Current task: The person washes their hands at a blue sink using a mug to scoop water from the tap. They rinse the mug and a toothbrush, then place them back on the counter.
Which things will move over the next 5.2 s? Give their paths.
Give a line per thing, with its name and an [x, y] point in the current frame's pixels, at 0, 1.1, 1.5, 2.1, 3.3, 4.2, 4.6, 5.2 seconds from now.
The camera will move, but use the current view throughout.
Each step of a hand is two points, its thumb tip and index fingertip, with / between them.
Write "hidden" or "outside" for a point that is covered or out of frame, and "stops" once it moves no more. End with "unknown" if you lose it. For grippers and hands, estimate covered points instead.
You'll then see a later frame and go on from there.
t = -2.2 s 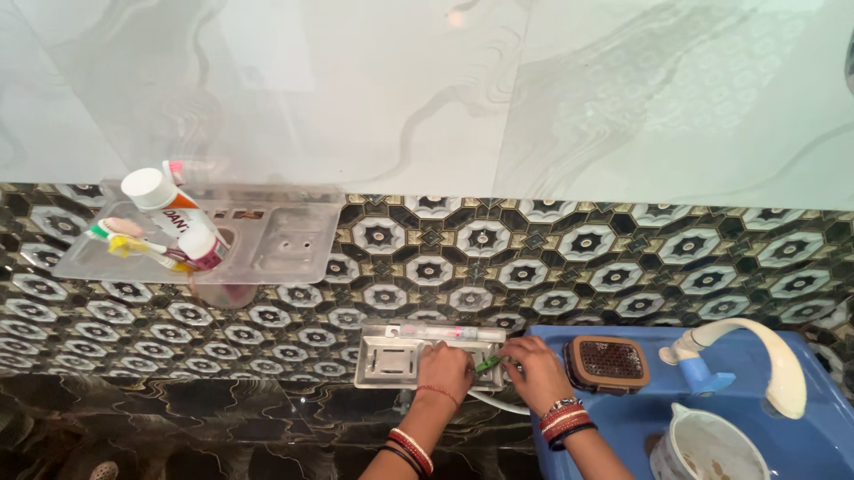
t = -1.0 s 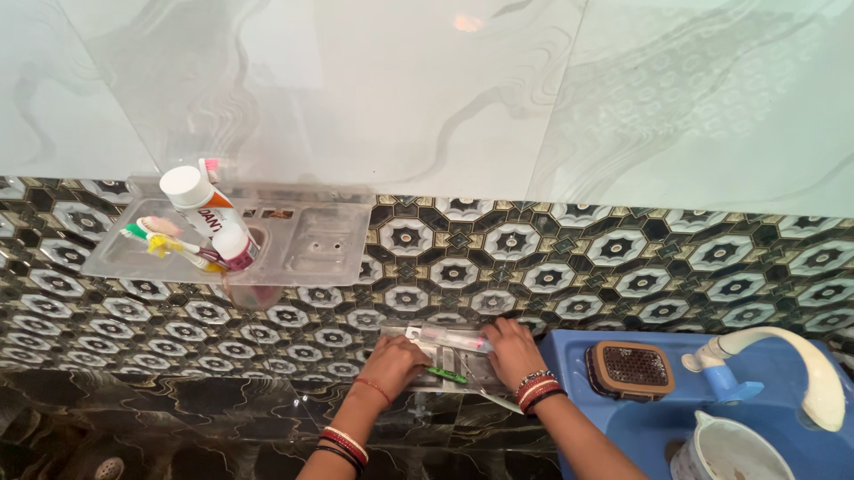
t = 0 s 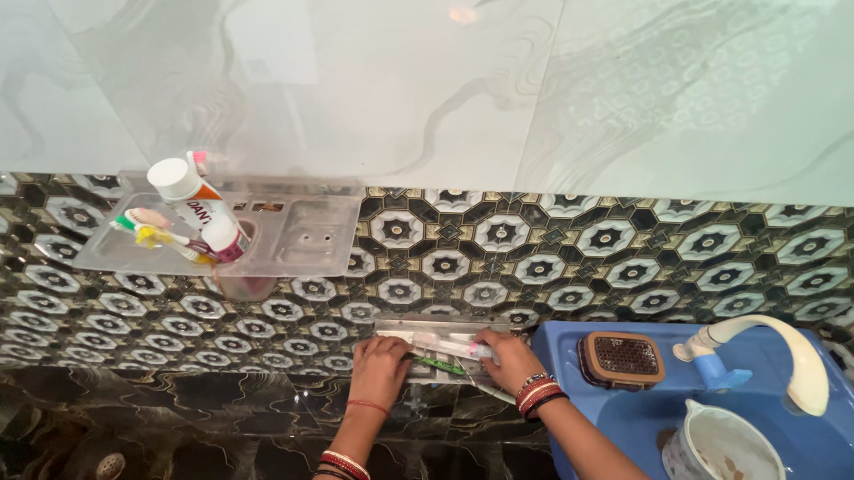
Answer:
green toothbrush: [434, 363] [419, 349] [433, 335] stops
toothbrush in clear packaging: [451, 345] [686, 314] [842, 382] [819, 343] [842, 353] stops
thin metal wire: hidden hidden [560, 361] [618, 356] hidden hidden hidden hidden
left hand: [408, 362]/[409, 350] [484, 378]/[484, 378] [536, 366]/[537, 360] [580, 363]/[579, 357] [608, 347]/[608, 344] [640, 369]/[639, 343] [693, 448]/[694, 419] outside
right hand: [484, 360]/[479, 340] [658, 355]/[668, 324] [787, 376]/[793, 379] [719, 318]/[709, 319] [721, 364]/[749, 375] outside outside outside

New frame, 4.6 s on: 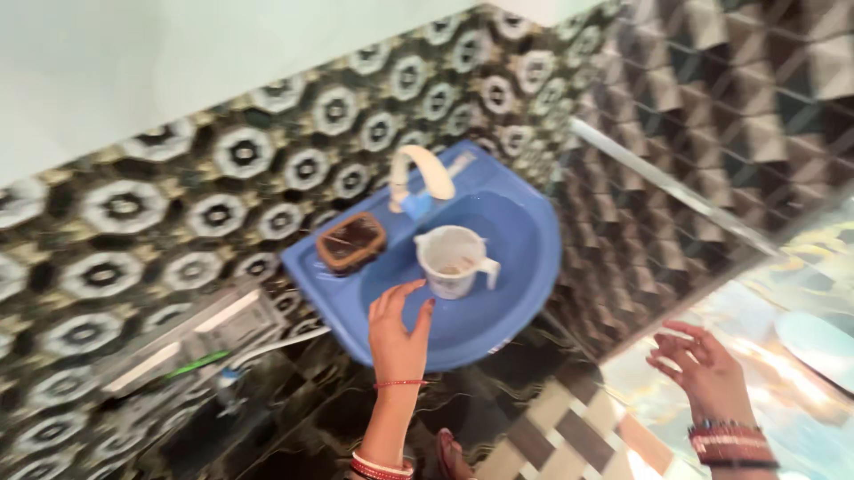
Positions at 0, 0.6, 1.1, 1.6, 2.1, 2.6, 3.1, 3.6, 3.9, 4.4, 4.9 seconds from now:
white plastic jar: hidden outside outside outside outside outside [593, 433] [457, 453] [392, 468] [259, 471] outside
white round jar lid: hidden outside outside outside outside outside [603, 429] [508, 430] [436, 427] [300, 386] [224, 468]
left hand: [431, 302]/[421, 283] [556, 374]/[556, 353] [601, 408]/[606, 389] [623, 394]/[627, 379] [619, 402]/[620, 389] [631, 406]/[634, 395] [576, 437]/[585, 394] [393, 434]/[411, 441] [325, 471]/[357, 461] outside outside
right hand: [674, 346]/[673, 327] outside outside outside outside outside [582, 458]/[625, 412] [492, 472]/[515, 396] [418, 466]/[437, 398] [313, 424]/[281, 346] [212, 423]/[198, 477]

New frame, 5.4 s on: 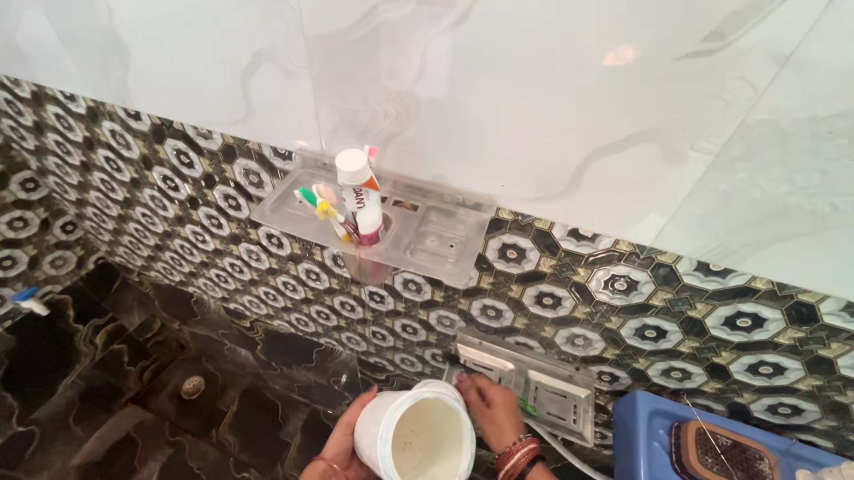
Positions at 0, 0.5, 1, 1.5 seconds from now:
green toothbrush: [526, 407] [481, 393] [450, 386] hidden
white plastic jar: [414, 433] [392, 400] [391, 381] [327, 413]
left hand: [372, 391]/[404, 401] [349, 360]/[378, 373] [342, 354]/[369, 367] [273, 409]/[308, 411]
right hand: [464, 384]/[465, 389] [527, 420]/[519, 397] [469, 389]/[475, 359] [442, 424]/[423, 404]

